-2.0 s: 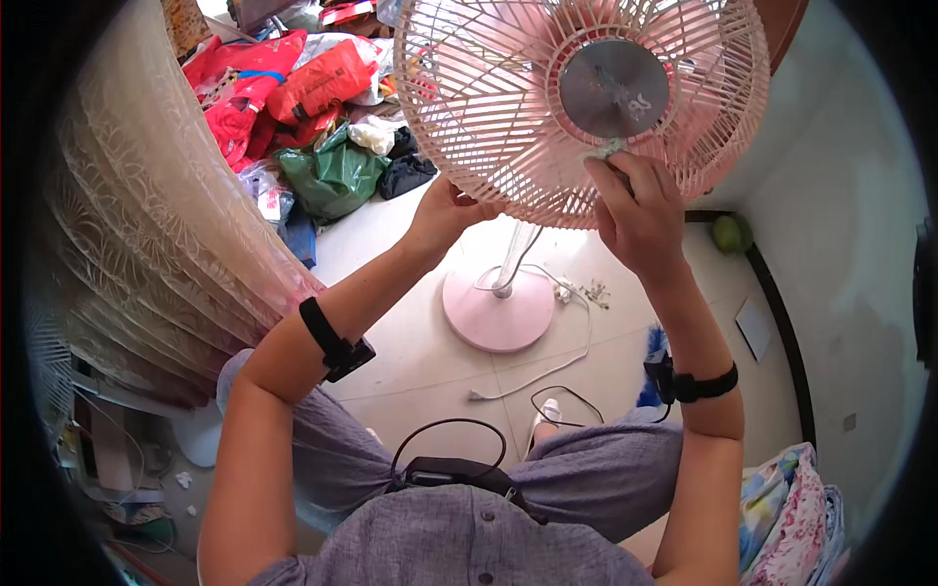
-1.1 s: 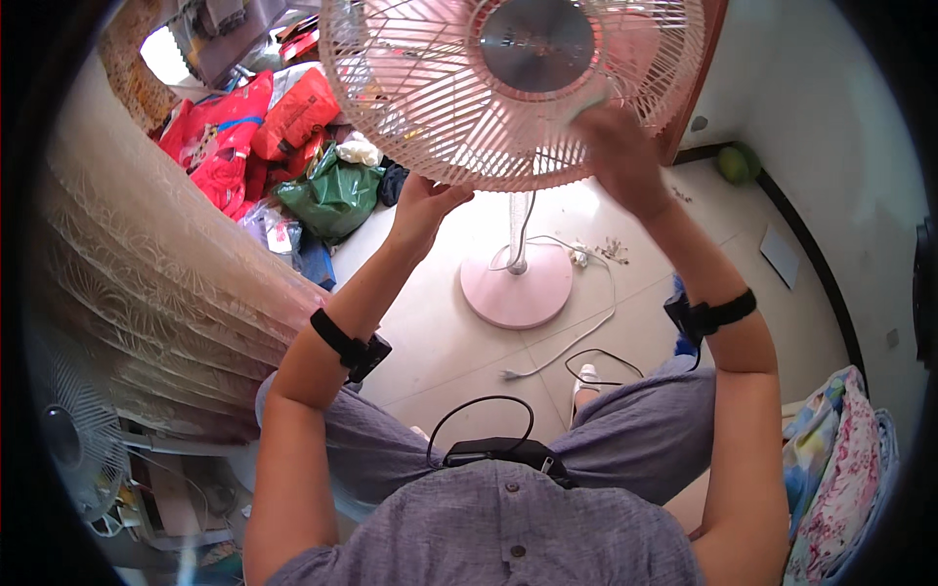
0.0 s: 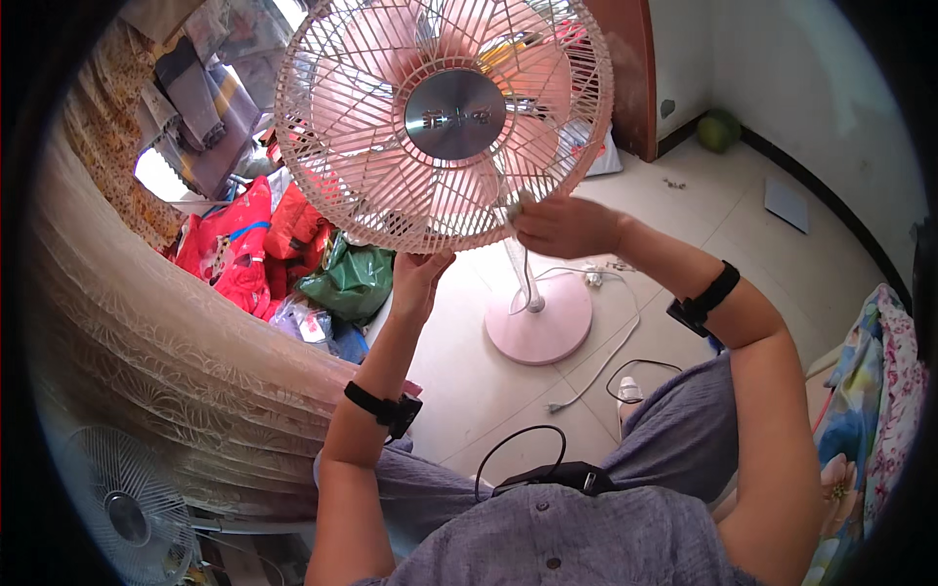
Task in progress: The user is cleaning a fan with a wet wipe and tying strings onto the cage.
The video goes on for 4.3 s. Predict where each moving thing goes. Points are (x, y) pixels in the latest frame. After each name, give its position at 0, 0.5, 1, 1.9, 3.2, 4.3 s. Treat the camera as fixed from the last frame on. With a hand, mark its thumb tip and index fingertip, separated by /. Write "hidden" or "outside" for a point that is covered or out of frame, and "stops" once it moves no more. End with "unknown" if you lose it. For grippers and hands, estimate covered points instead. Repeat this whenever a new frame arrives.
white wet wipe: (517, 208) (563, 161) (478, 52) (562, 141) (509, 33) outside
left hand: (447, 250)/(437, 230) (451, 248)/(440, 226) (459, 243)/(450, 222) (452, 235)/(437, 212) (447, 231)/(437, 211) (340, 196)/(328, 178)
right hand: (536, 232)/(526, 227) (579, 190)/(570, 182) (512, 80)/(483, 66) (588, 159)/(566, 149) (534, 38)/(507, 25) (572, 8)/outside

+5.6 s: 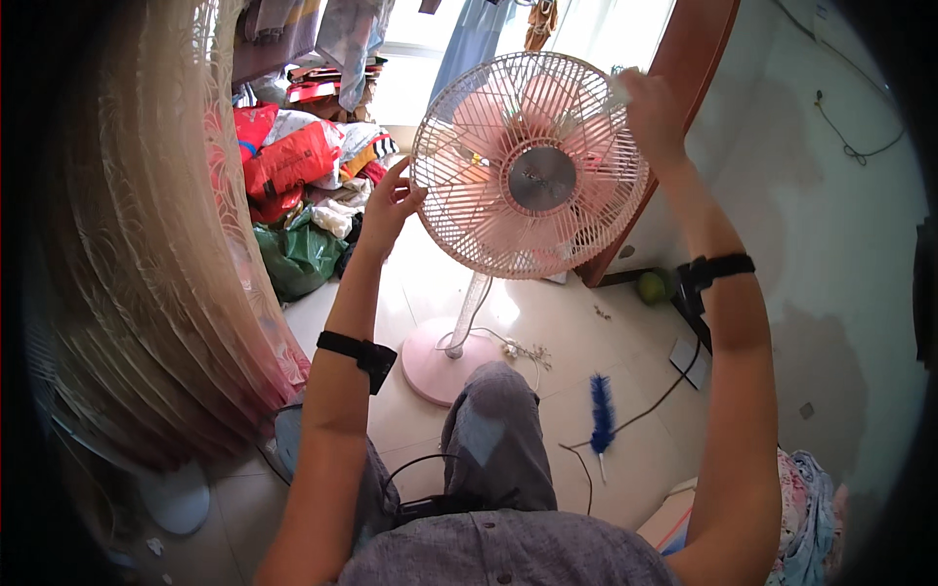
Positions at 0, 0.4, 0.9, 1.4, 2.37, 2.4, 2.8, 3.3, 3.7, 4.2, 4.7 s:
white wet wipe: (621, 85) (530, 131) (573, 73) (541, 30) (477, 109) (480, 118) (492, 99) (585, 159) (645, 145) (620, 166) (576, 190)
left hand: (423, 190)/(411, 160) (421, 193)/(408, 161) (428, 190)/(414, 158) (431, 195)/(422, 160) (430, 191)/(420, 157) (429, 190)/(419, 157) (428, 194)/(416, 161) (424, 194)/(413, 158) (409, 201)/(395, 172) (417, 203)/(405, 181) (418, 204)/(404, 178)
right hand: (632, 96)/(620, 75) (547, 158)/(521, 141) (572, 97)/(559, 72) (556, 45)/(540, 22) (499, 111)/(471, 96) (497, 132)/(468, 117) (513, 120)/(489, 114) (597, 174)/(580, 161) (640, 167)/(643, 146) (620, 189)/(615, 168) (572, 215)/(573, 189)

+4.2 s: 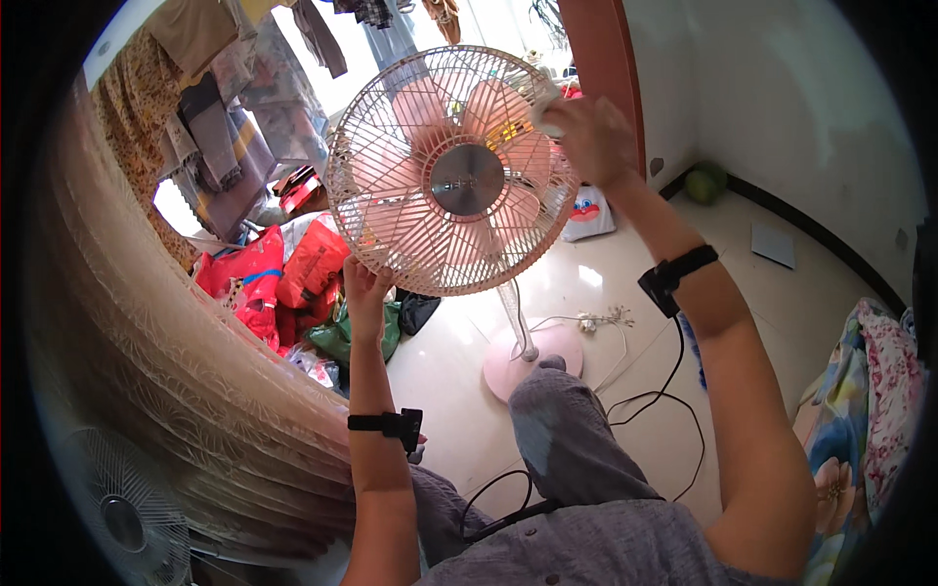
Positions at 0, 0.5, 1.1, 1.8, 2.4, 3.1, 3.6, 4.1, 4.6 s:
white wet wipe: (548, 111) (516, 167) (572, 178) (583, 173) (555, 212) (477, 149) (459, 154) (494, 198) (515, 179)
right hand: (565, 133)/(543, 118) (530, 192)/(510, 169) (575, 193)/(568, 174) (585, 186)/(583, 170) (559, 225)/(554, 210) (481, 154)/(466, 137) (465, 163)/(450, 148) (510, 235)/(494, 226) (526, 192)/(508, 173)

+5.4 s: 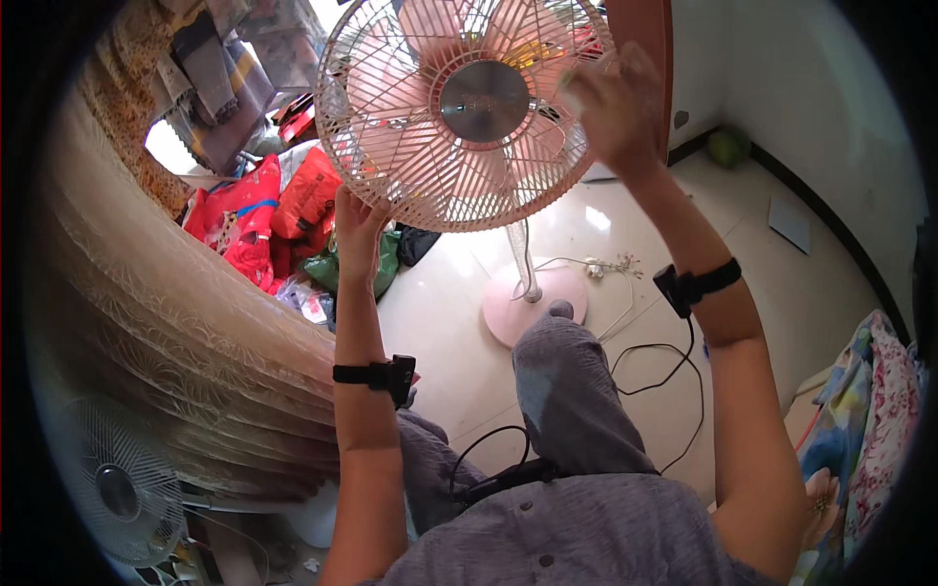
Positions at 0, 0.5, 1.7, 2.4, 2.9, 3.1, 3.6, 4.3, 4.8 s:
white wet wipe: (573, 89) (613, 215) (579, 221) (518, 261) (517, 261) (522, 257) (519, 258) (534, 225) (536, 206)
left hand: (388, 199)/(364, 171) (384, 197)/(363, 175) (444, 259)/(448, 251) (510, 263)/(513, 259) (507, 268)/(508, 248) (511, 265)/(509, 244) (518, 259)/(510, 247) (497, 235)/(480, 222) (473, 213)/(459, 189)
right hand: (579, 109)/(567, 90) (624, 229)/(616, 221) (605, 210)/(582, 199) (533, 257)/(521, 242) (526, 248)/(520, 238) (524, 261)/(525, 251) (520, 265)/(518, 251) (535, 227)/(533, 218) (543, 208)/(529, 195)

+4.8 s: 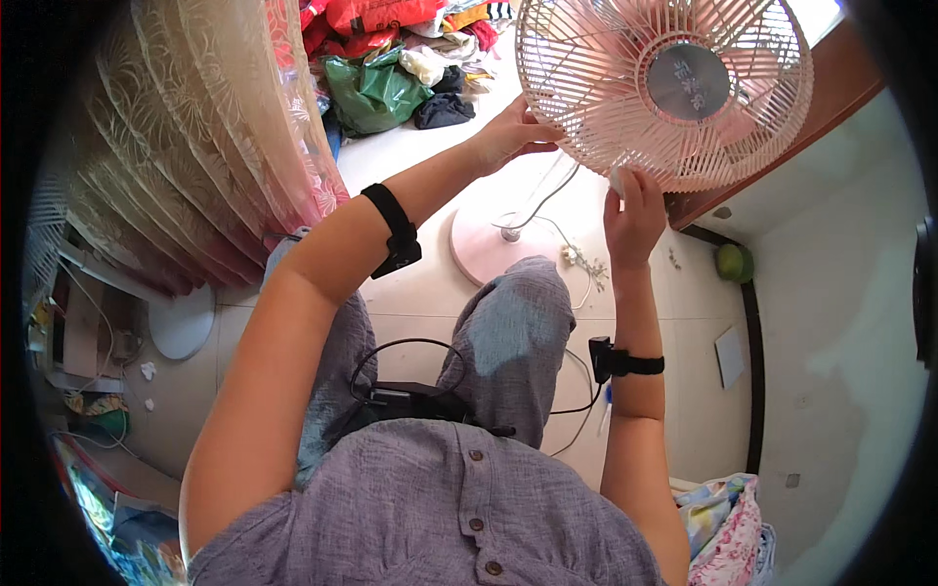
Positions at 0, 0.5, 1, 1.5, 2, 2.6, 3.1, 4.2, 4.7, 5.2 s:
white wet wipe: (619, 179) (628, 151) (563, 154) (569, 147) (626, 131) (533, 117) (607, 111) (607, 89) (568, 83) (623, 73)
right hand: (620, 184)/(625, 166) (624, 148)/(631, 135) (566, 157)/(566, 141) (574, 153)/(573, 133) (622, 128)/(636, 110) (546, 119)/(544, 102) (598, 117)/(606, 96) (600, 94)/(599, 75) (567, 95)/(568, 75) (620, 77)/(621, 57)

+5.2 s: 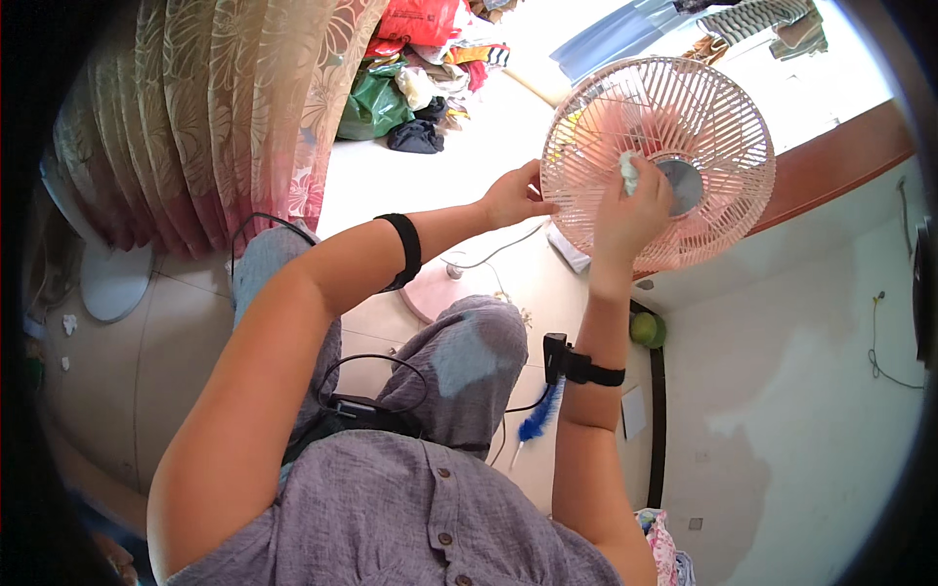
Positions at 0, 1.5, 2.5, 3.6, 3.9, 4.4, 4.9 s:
white wet wipe: (629, 171) (624, 212) (611, 212) (624, 233) (652, 245) (587, 258) (663, 277)
left hand: (552, 209)/(555, 167) (528, 206)/(545, 168) (549, 189)/(551, 169) (529, 180)/(531, 164) stops
right hand: (624, 173)/(633, 160) (619, 220)/(629, 209) (598, 229)/(612, 219) (615, 251)/(625, 240) (638, 259)/(653, 250) (602, 257)/(598, 254) (652, 270)/(660, 275)

